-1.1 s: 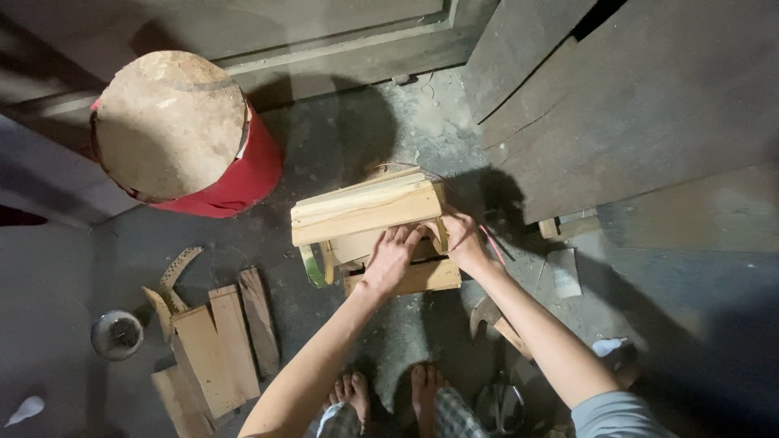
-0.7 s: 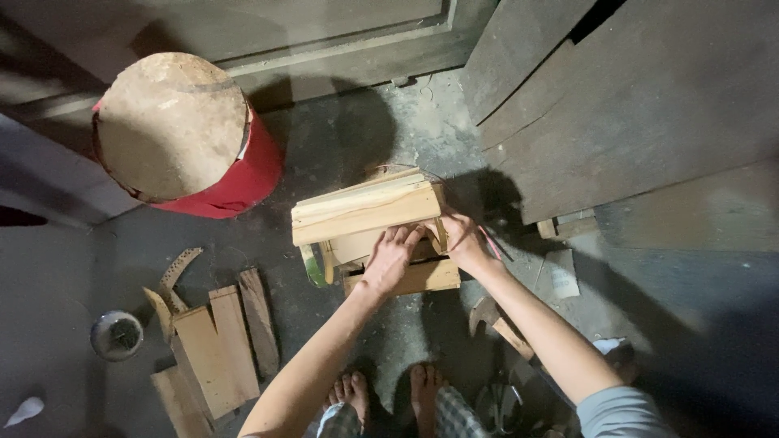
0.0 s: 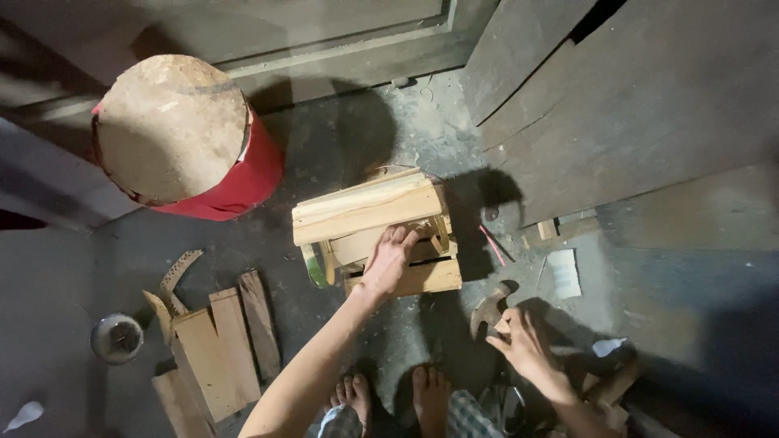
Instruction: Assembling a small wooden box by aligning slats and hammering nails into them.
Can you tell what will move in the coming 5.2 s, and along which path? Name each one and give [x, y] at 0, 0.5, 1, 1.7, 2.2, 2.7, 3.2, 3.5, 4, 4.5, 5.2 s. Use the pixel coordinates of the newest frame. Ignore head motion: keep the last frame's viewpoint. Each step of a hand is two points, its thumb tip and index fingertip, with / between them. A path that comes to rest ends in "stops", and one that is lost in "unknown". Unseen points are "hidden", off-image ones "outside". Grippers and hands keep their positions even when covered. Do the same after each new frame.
claw hammer: [517, 341] [515, 342] [514, 258] [492, 254] [494, 254] [499, 256] [508, 260] [493, 256] [492, 256] [509, 254] [508, 343]
right hand: [492, 335]/[506, 316] [506, 337]/[507, 320] [494, 233]/[492, 236] [464, 239]/[457, 233] [466, 240]/[460, 237] [467, 240]/[461, 239] [480, 242]/[471, 236] [466, 240]/[453, 231] [467, 241]/[455, 235] [482, 237]/[474, 228] [479, 271]/[478, 251]

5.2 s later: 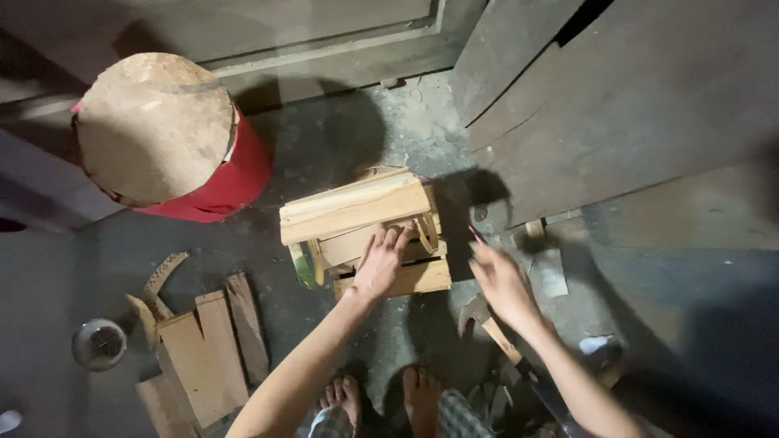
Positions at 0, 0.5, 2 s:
left hand: [394, 253]/[409, 226] [395, 249]/[401, 232] [394, 249]/[400, 239]
right hand: [474, 272]/[473, 251] [415, 211]/[419, 206] [426, 226]/[428, 219]

